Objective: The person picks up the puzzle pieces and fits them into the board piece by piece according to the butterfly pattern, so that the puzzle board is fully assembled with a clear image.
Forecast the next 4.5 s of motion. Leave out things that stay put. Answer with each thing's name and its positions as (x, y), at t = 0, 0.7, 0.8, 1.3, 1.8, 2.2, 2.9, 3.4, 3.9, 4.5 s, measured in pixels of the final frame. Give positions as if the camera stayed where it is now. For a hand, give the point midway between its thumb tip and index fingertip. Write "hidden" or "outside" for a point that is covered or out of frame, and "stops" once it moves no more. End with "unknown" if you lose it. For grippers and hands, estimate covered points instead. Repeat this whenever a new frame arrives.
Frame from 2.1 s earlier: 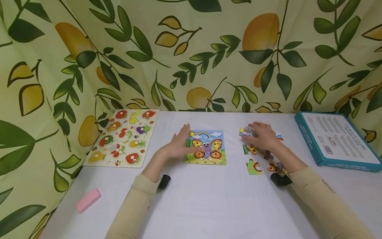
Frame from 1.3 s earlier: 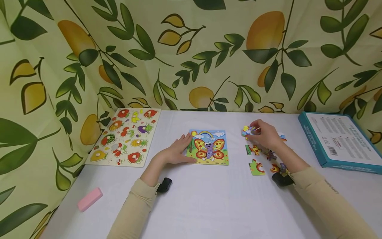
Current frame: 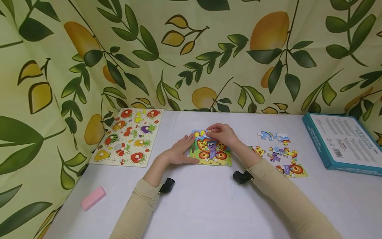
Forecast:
right hand: (209, 132) (204, 135) (204, 136) (203, 137) (202, 137) (202, 137) (204, 137) (231, 130) (266, 132) (272, 135)

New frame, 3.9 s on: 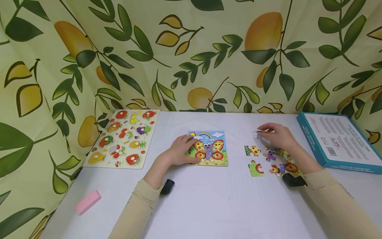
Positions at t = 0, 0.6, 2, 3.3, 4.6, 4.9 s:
rainbow puzzle piece: (260, 134) (261, 134) (206, 138) stops
right hand: (261, 132) (267, 135) (215, 134) (208, 134) (210, 137) (211, 137)

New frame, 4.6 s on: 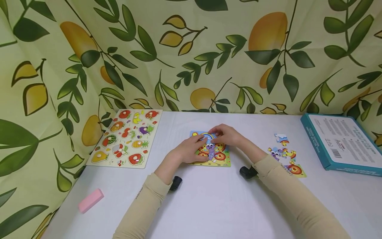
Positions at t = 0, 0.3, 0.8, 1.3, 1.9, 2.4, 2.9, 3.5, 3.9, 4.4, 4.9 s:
cloud puzzle piece: (282, 139) (282, 139) (282, 139) (281, 138) (281, 137) (247, 135) (222, 137) stops
right hand: (213, 138) (213, 138) (239, 128) (286, 135) (288, 134) (255, 130) (230, 132) (226, 134) stops

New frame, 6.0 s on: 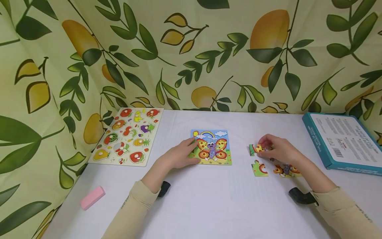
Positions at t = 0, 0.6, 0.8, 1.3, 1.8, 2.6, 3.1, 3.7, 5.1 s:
tree and yellow wing puzzle piece: (256, 149) (205, 142) (200, 143) (198, 143) (198, 144) (199, 144) stops
purple butterfly face puzzle piece: (275, 152) (275, 152) (275, 152) (275, 152) (275, 152) (275, 152) (275, 152) (275, 153) (211, 144)
right hand: (261, 150) (216, 142) (209, 142) (205, 143) stops

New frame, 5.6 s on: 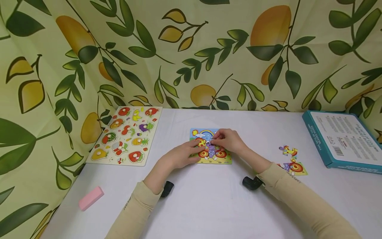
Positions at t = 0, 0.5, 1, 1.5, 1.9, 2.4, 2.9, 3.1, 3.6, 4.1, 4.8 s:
right hand: (215, 142) (214, 142) (214, 141) (213, 141) (214, 142) (214, 141) (213, 139) (213, 139) (214, 141) (216, 142) (230, 141)

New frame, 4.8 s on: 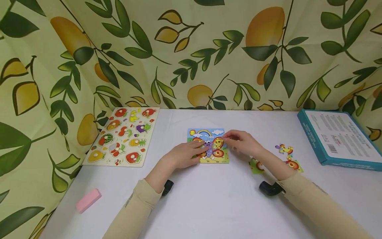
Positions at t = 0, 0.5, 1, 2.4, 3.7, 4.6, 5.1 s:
yellow spotted wing puzzle piece: (285, 149) (285, 149) hidden (217, 142) stops
green corner puzzle piece with red arc: (257, 166) (257, 166) (257, 166) (257, 166) (257, 166) (257, 165) (217, 153)
right hand: (227, 140) (291, 150) unknown

